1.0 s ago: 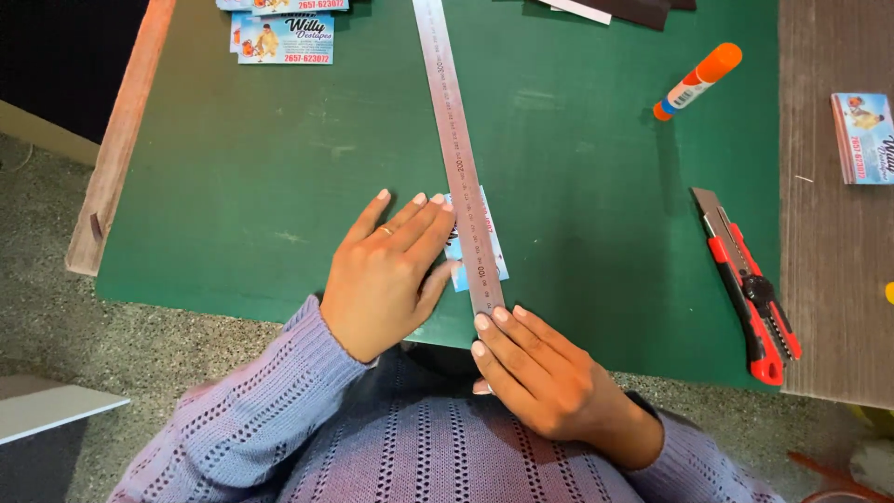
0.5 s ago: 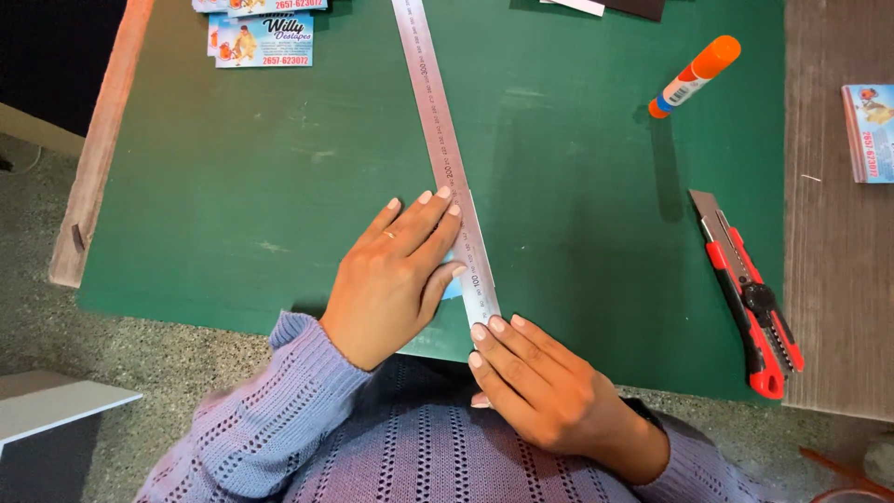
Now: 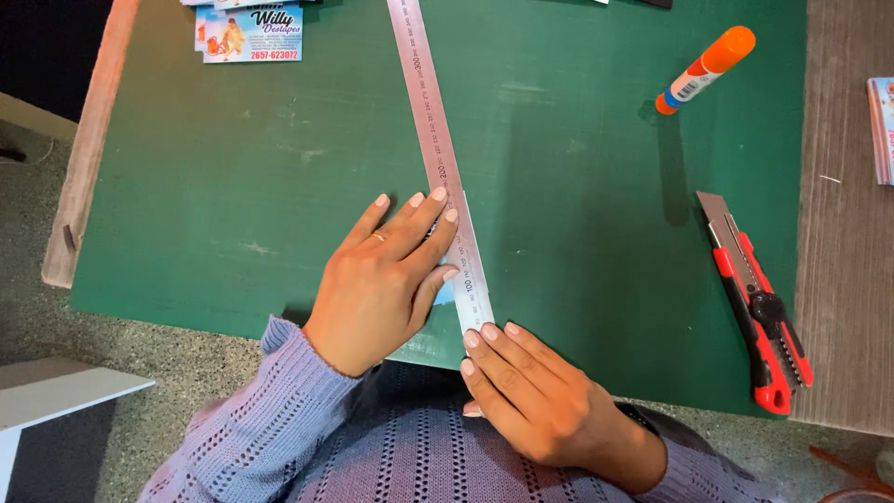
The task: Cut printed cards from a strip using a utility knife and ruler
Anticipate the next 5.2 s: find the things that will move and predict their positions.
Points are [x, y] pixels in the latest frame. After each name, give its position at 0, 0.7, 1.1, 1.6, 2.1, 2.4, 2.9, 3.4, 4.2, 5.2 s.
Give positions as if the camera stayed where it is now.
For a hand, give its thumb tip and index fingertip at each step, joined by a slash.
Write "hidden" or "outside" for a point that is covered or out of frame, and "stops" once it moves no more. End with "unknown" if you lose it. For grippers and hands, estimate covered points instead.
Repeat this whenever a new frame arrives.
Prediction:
steel ruler: [439, 154] [439, 153] [439, 153] [434, 160] [452, 175] [455, 158] [455, 156] [455, 156] [452, 178] [341, 140]
blue printed card: [451, 249] [452, 248] [452, 249] [447, 252] hidden hidden hidden hidden [432, 262] [432, 262]
red and black utility knife: [757, 306] [757, 306] [757, 306] [743, 286] [654, 309] [531, 257] [512, 269] [520, 307] [819, 304] [795, 289]
left hand: [450, 264]/[456, 220] [450, 264]/[455, 219] [451, 265]/[455, 220] [448, 266]/[450, 219] [484, 310]/[457, 214] [486, 309]/[459, 215] [487, 309]/[463, 221] [487, 314]/[462, 233] [470, 318]/[483, 262] [360, 395]/[392, 324]
right hand: [459, 407]/[469, 364] [459, 405]/[470, 363] [459, 404]/[471, 363] [640, 360]/[694, 303] [617, 341]/[679, 273] [517, 291]/[536, 221] [497, 317]/[513, 237] [510, 374]/[524, 293] [772, 352]/[850, 303] [756, 331]/[830, 292]

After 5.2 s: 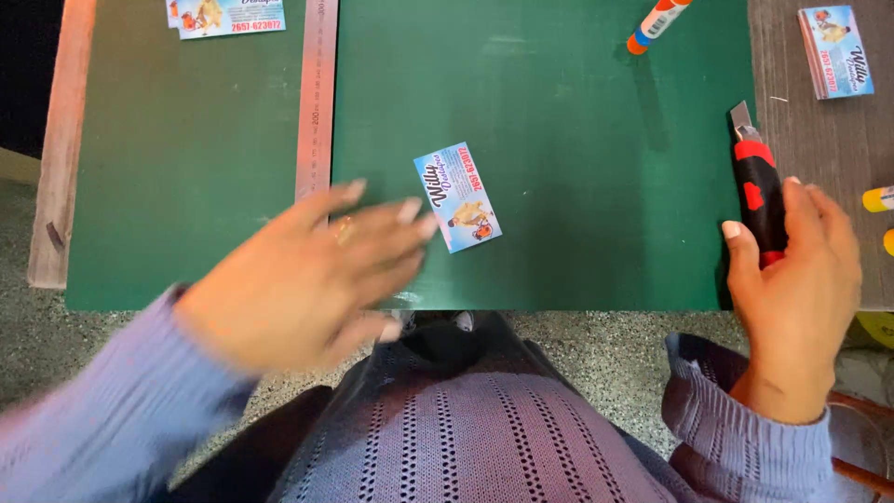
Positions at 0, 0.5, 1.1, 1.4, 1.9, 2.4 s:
blue printed card: [458, 197] [508, 183] [524, 181] [523, 178] [522, 179] [514, 180]
red and black utility knife: [761, 196] [681, 268] [591, 255] [594, 254] [583, 255] [580, 259]
left hand: [401, 330]/[419, 264] [542, 312]/[524, 191] [533, 315]/[551, 206] stops
right hand: [738, 230]/[795, 184] [664, 296]/[712, 233] [585, 297]/[612, 234] [588, 299]/[613, 232] [577, 304]/[596, 237] [573, 316]/[590, 247]

